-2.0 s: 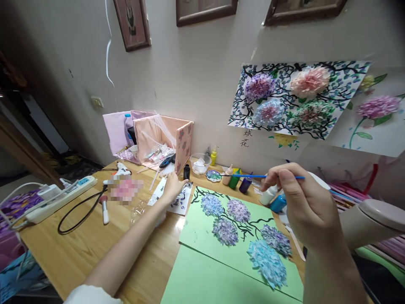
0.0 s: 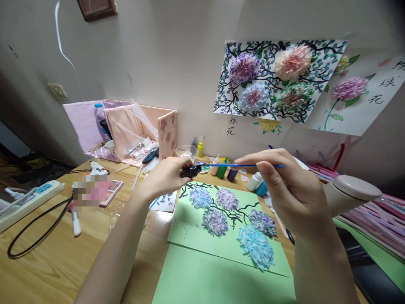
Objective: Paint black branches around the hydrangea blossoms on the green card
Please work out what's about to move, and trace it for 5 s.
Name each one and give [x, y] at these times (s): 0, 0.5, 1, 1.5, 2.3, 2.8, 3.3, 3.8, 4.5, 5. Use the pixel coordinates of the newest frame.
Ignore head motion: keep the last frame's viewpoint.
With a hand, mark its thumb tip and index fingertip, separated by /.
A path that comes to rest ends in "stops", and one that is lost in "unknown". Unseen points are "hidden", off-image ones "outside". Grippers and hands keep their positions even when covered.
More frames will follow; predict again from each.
small black ink bottle: hidden hidden hidden hidden hidden hidden hidden [164, 181] [154, 180] [153, 184]
thin blue paintbrush: [240, 165] [246, 161] [200, 178] [196, 180] [197, 184] [214, 176] [199, 180] [202, 179] [196, 183] [195, 183]
left hand: [190, 177]/[194, 171] [188, 176]/[191, 169] [162, 169]/[162, 164] [160, 172]/[161, 166] [162, 174]/[161, 167] [167, 186]/[165, 177] [166, 189]/[171, 183] [168, 190]/[172, 184] [160, 182]/[160, 177] [161, 183]/[159, 178]
right hand: [260, 165]/[241, 164] [270, 162]/[251, 162] [199, 171]/[198, 180] [195, 176]/[195, 186] [197, 175]/[197, 184] [227, 170]/[216, 176] [207, 177]/[201, 181] [211, 175]/[203, 180] [192, 179]/[192, 185] [195, 178]/[195, 185]

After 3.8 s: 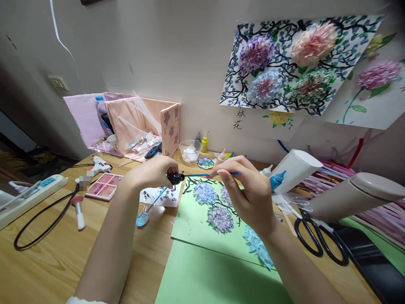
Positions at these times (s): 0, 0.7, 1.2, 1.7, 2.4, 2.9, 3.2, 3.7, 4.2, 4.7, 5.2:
small black ink bottle: [175, 178] [164, 171] [163, 172] [170, 173] [172, 176] [171, 174] [169, 173] [167, 171] [181, 170] [180, 167] [171, 164]
thin blue paintbrush: [210, 175] [201, 180] [200, 179] [222, 164] [212, 168] [211, 167] [220, 165] [205, 172] [233, 161] [224, 161] [206, 173]
left hand: [172, 187]/[176, 179] [163, 178]/[163, 173] [164, 179]/[162, 173] [165, 181]/[170, 175] [167, 183]/[174, 177] [166, 181]/[173, 176] [165, 181]/[171, 175] [168, 178]/[168, 172] [180, 176]/[184, 168] [180, 174]/[185, 166] [171, 171]/[176, 163]
right hand: [221, 171]/[211, 177] [197, 175]/[197, 181] [200, 174]/[200, 181] [243, 151]/[229, 160] [228, 161]/[216, 165] [228, 160]/[216, 164] [236, 157]/[222, 164] [207, 166]/[204, 173] [256, 150]/[240, 159] [245, 153]/[232, 159] [211, 164]/[208, 172]

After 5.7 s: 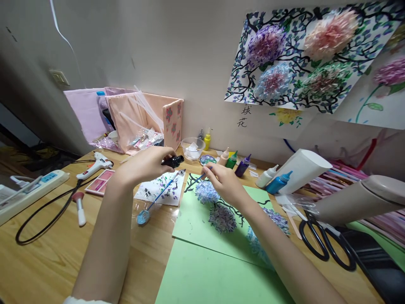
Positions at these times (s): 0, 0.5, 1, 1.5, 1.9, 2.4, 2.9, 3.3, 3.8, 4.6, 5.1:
small black ink bottle: [173, 161] [169, 169] [165, 175] [163, 176] [165, 177] [184, 179] [204, 171] [236, 177] [239, 174] stops
thin blue paintbrush: [204, 174] [205, 177] [204, 178] [205, 176] [226, 170] [243, 154] [301, 178] [312, 199] [293, 194] [291, 196] [296, 197]
left hand: [173, 168]/[179, 160] [172, 175]/[171, 169] [166, 181]/[165, 176] [167, 183]/[161, 178] [167, 182]/[161, 176] [186, 184]/[184, 181] [206, 179]/[205, 173] [239, 184]/[240, 171] [244, 182]/[241, 169] stops
right hand: [205, 168]/[204, 178] [206, 167]/[205, 178] [210, 165]/[208, 176] [204, 169]/[203, 180] [231, 152]/[228, 166] [258, 141]/[248, 153] [314, 168]/[302, 177] [312, 198]/[294, 199] [292, 194]/[277, 193] [295, 193]/[281, 198] [301, 192]/[288, 199]

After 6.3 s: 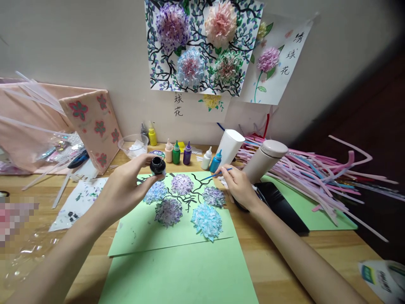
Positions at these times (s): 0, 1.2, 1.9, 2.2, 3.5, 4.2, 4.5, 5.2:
small black ink bottle: [158, 167] [166, 189] [162, 182] [160, 181] [163, 184] [161, 182] [161, 183] [157, 179]
thin blue paintbrush: [218, 173] [221, 183] [213, 164] [209, 166] [207, 168] [213, 164] stops
left hand: [162, 176]/[162, 160] [168, 194]/[166, 187] [167, 188]/[161, 180] [163, 186]/[160, 178] [166, 193]/[162, 182] [165, 190]/[160, 181] [165, 190]/[158, 181] [162, 187]/[154, 177]
right hand: [222, 169]/[216, 176] [240, 178]/[222, 185] [217, 155]/[211, 162] [211, 161]/[207, 169] [209, 162]/[204, 169] [218, 155]/[214, 163] [216, 156]/[213, 165] [215, 159]/[211, 167]

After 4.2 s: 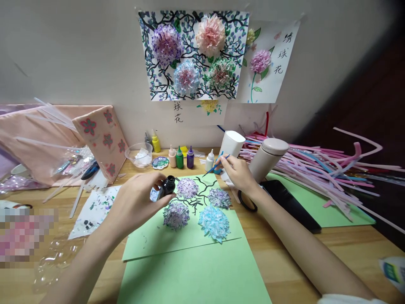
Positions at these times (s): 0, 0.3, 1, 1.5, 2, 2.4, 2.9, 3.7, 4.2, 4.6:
small black ink bottle: [166, 187] [166, 188] [162, 185] [159, 183] [159, 182] [159, 182] [159, 182] [164, 190] [165, 194] [166, 195]
thin blue paintbrush: [215, 166] [215, 167] [214, 168] [215, 165] [217, 164] [216, 164] [217, 164] [233, 162] [219, 186] [217, 191]
left hand: [171, 195]/[165, 186] [171, 195]/[164, 187] [167, 193]/[159, 184] [165, 190]/[158, 181] [165, 189]/[158, 179] [166, 188]/[158, 181] [167, 189]/[160, 180] [169, 198]/[166, 187] [167, 199]/[169, 190] [169, 200]/[170, 191]
right hand: [219, 157]/[216, 166] [218, 159]/[216, 168] [217, 162]/[214, 169] [218, 161]/[216, 167] [222, 159]/[217, 167] [221, 160]/[217, 167] [221, 160]/[218, 167] [249, 153]/[234, 161] [236, 181]/[220, 193] [229, 191]/[215, 199]

